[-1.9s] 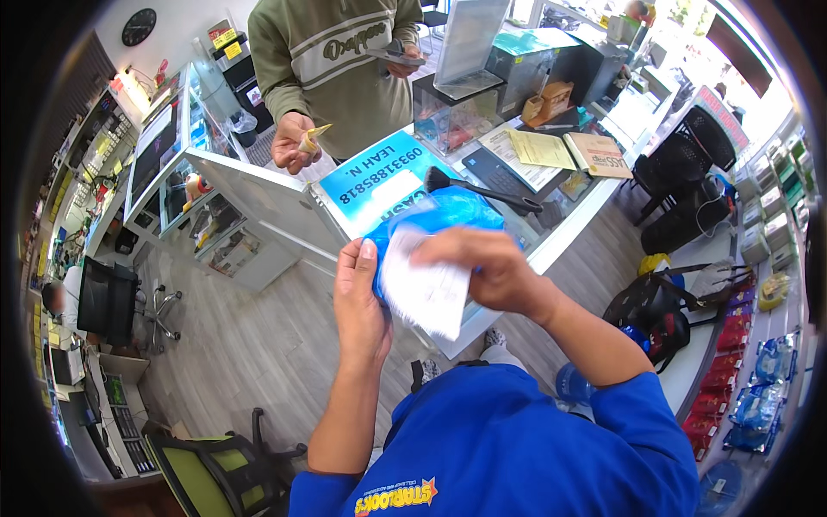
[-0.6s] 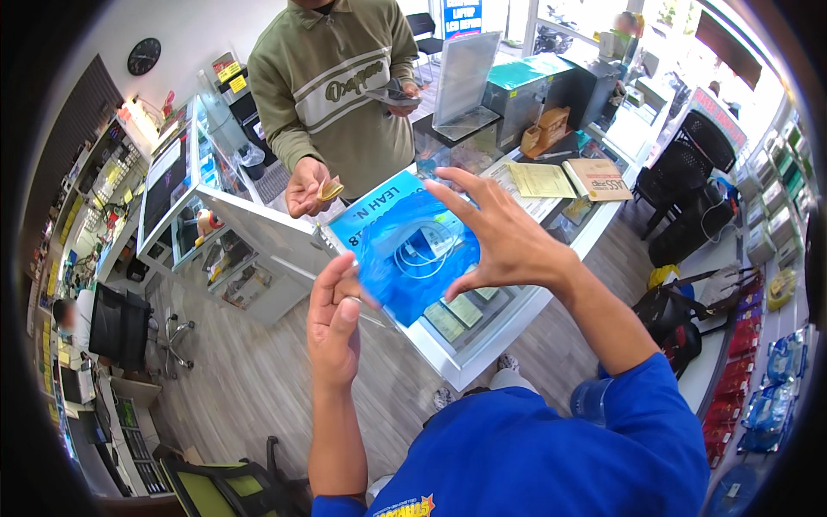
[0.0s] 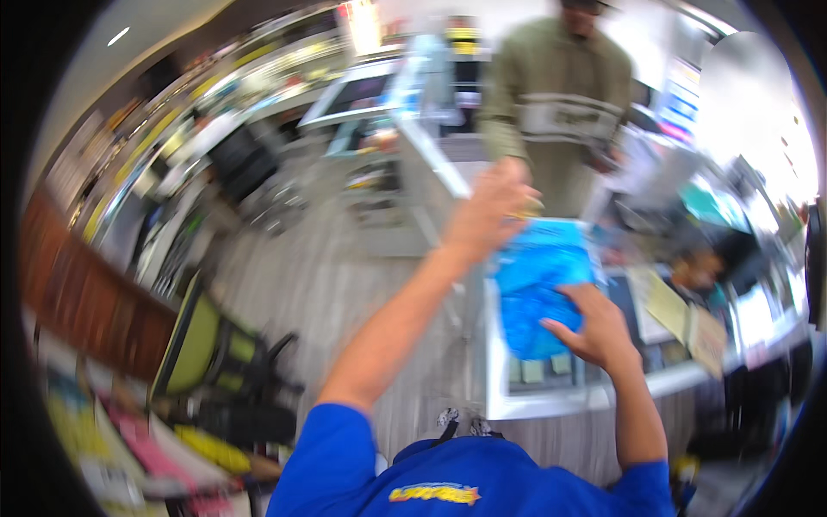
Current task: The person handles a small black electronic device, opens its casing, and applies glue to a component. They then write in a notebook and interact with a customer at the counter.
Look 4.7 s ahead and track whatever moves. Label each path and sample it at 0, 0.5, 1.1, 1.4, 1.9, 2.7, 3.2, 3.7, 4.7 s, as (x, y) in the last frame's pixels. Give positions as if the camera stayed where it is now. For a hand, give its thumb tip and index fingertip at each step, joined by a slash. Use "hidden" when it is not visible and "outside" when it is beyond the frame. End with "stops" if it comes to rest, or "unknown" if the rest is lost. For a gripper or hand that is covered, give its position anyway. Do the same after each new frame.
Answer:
yellow banknote: (527, 209) (380, 272) (244, 227) (224, 208) (182, 234) (198, 363) (190, 367) (179, 358) (215, 351)
black cash box: hidden hidden (208, 343) (208, 343) (208, 343) (208, 343) (210, 342) (202, 338) (225, 348)
red banknote: hidden hidden hidden hidden hidden hidden (213, 347) (213, 347) (208, 320)
left hand: (527, 221)/(530, 198) (429, 267)/(417, 266) (257, 232)/(263, 231) (237, 223)/(239, 226) (194, 243)/(194, 245) (232, 319)/(239, 319) (224, 319)/(225, 323) (218, 322)/(224, 326) (214, 323)/(217, 326)
right hand: (551, 326)/(564, 292) (634, 285)/(648, 257) (272, 230)/(283, 224) (234, 218)/(236, 208) (188, 241)/(186, 242) (199, 367)/(203, 366) (192, 376)/(198, 374) (178, 366)/(186, 366) (213, 358)/(218, 355)

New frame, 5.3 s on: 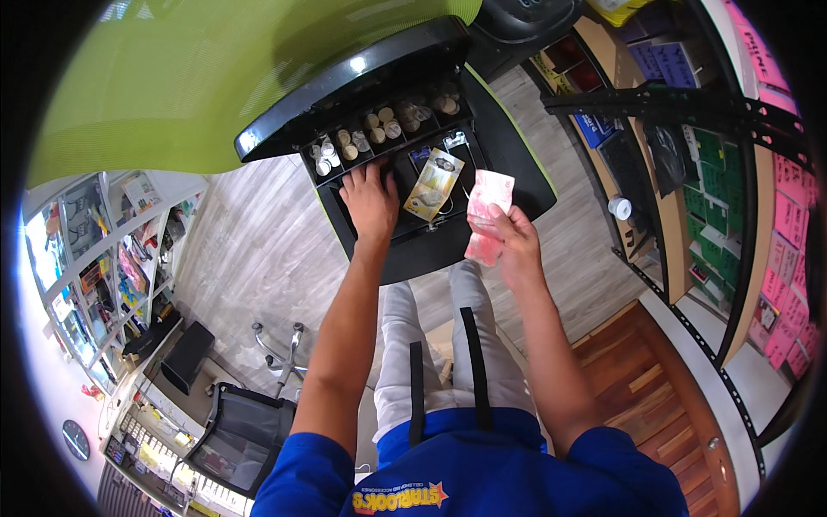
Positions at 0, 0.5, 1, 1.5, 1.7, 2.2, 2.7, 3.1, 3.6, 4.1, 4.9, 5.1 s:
black cash box: (394, 165) (394, 165) (394, 165) (394, 165) (394, 165) (394, 165) (431, 151) (408, 170) (255, 272) hidden hidden hidden
black coin tray: (382, 132) (385, 130) (374, 125) (386, 124) (370, 121) (404, 121) (404, 121) hidden hidden hidden hidden hidden
red banknote: (488, 216) (498, 252) (487, 260) (495, 270) (503, 277) (535, 250) (506, 251) (586, 286) (142, 293) hidden hidden hidden
purple banknote: hidden hidden hidden hidden hidden (435, 138) (489, 244) (549, 309) hidden hidden hidden hidden
left hand: (390, 175)/(380, 164) (377, 166)/(364, 159) (379, 148)/(360, 141) (433, 135)/(400, 118) (434, 109)/(386, 105) (434, 165)/(426, 161) (376, 119)/(332, 60) (418, 245)/(414, 202) (139, 289)/(152, 279) unknown
right hand: (496, 208)/(487, 209) (505, 242)/(500, 245) (491, 253)/(485, 255) (496, 263)/(489, 265) (506, 269)/(497, 270) (533, 251)/(516, 241) (503, 243)/(501, 238) (589, 288)/(576, 270) (207, 340)/(194, 279) (128, 254)/(135, 233) unknown

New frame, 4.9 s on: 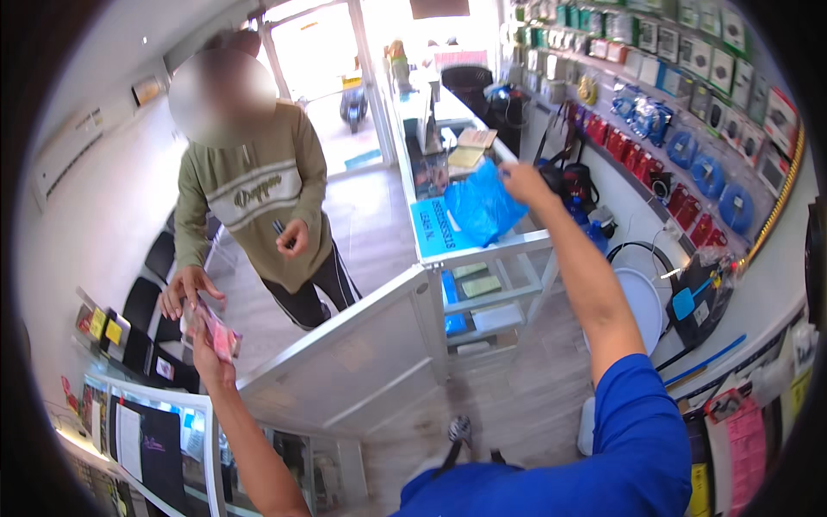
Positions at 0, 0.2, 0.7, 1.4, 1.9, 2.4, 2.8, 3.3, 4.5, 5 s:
blue plastic bag: (483, 207) (461, 159) (315, 234) (327, 223) (169, 438) stops
red banknote: (218, 333) (227, 326) (250, 250) (250, 250) (250, 250) (250, 250) (250, 250) (250, 250) hidden hidden
clear ballpoint pen: hidden hidden hidden hidden hidden (446, 155) (466, 143) (512, 118) (79, 425) (110, 414)
left hand: (201, 322)/(205, 313) (206, 317)/(209, 312) (281, 292)/(277, 285) (337, 370)/(342, 364) (312, 375)/(318, 374) (386, 359)/(388, 358) (405, 394)/(403, 391) outside unknown
right hand: (495, 177)/(500, 170) (438, 118)/(440, 114) (303, 155)/(301, 155) (297, 180)/(304, 179) (316, 184)/(307, 170) (446, 143)/(444, 145) (447, 165)/(440, 160) (502, 116)/(487, 110) (75, 427)/(86, 431) (100, 409)/(111, 411)

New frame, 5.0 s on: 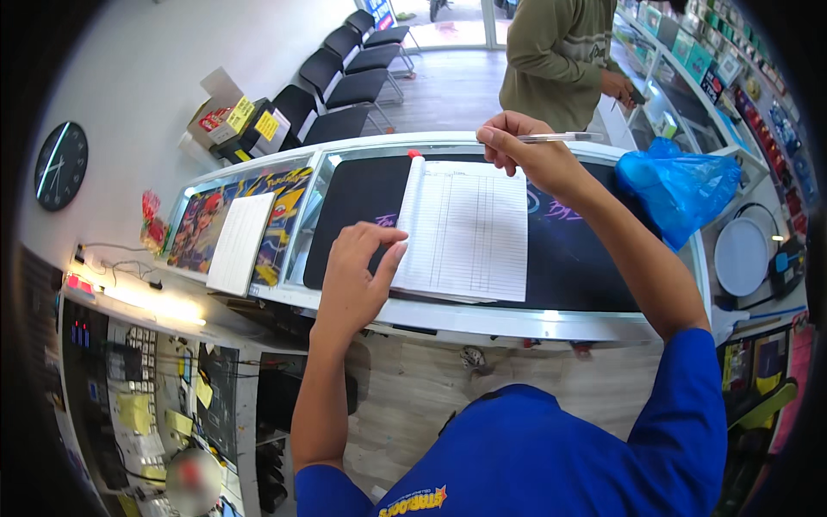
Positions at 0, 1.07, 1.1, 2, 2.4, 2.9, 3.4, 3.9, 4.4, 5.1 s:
clear ballpoint pen: (540, 137) (598, 150) (587, 130) (479, 157) (474, 158) (456, 156) (447, 157) (448, 157) (450, 154) (480, 159)
left hand: (400, 251)/(400, 239) (422, 241)/(439, 217) (422, 241)/(439, 218) (404, 255)/(428, 224) stops
right hand: (480, 127)/(481, 143) (578, 112)/(561, 114) (569, 107)/(553, 110) (425, 163)/(436, 174) (428, 163)/(436, 172) (426, 158)/(437, 171) (424, 155)/(435, 171) (427, 156)/(438, 171) (431, 148)/(440, 167) (446, 159)/(456, 172)

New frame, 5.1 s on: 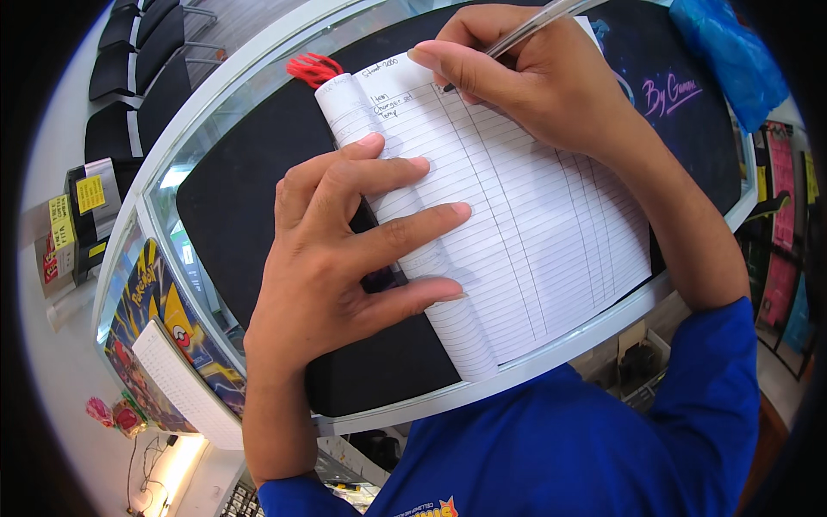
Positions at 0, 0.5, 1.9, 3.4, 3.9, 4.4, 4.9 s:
clear ballpoint pen: (523, 34) (500, 37) (501, 30) (554, 22) (607, 388) (771, 243) hidden
left hand: (438, 302)/(450, 219) (438, 309)/(444, 222) (443, 301)/(448, 221) (436, 295)/(444, 218) (625, 450)/(623, 289) (784, 243)/(760, 240) (752, 93)/(746, 102)
right hand: (427, 55)/(451, 74) (431, 45)/(463, 73) (372, 97)/(395, 101) (381, 75)/(401, 98) (627, 382)/(617, 323) (784, 205)/(773, 194) (743, 149)/(736, 151)

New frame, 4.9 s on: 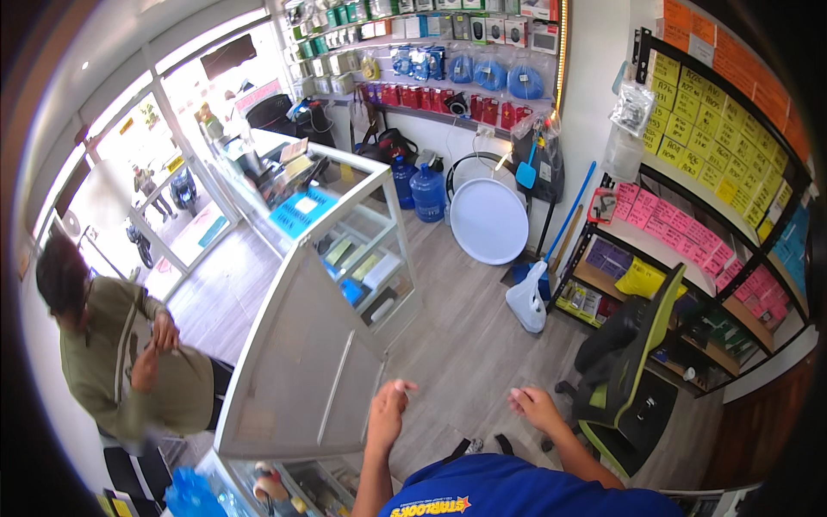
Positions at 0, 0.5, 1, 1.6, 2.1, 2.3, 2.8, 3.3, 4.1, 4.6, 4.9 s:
blue and white correction tape: hidden hidden hidden hidden (226, 159) (228, 155) (296, 140) (424, 150) (450, 302) (455, 515) outside
left hand: (399, 382)/(416, 391) (396, 172)/(400, 171) (313, 187)/(302, 185) (315, 173)/(301, 173) (309, 153)/(303, 158) (312, 148)/(306, 152) (327, 135)/(322, 141) (430, 152)/(434, 154) (467, 297)/(465, 313) (478, 507)/outside outside
right hand: (513, 392)/(509, 402) (458, 197)/(457, 205) (371, 133)/(368, 137) (277, 132)/(274, 135) (231, 157)/(226, 156) (230, 152)/(228, 153) (297, 136)/(294, 144) (419, 140)/(422, 149) (448, 296)/(453, 309) (440, 516)/outside outside

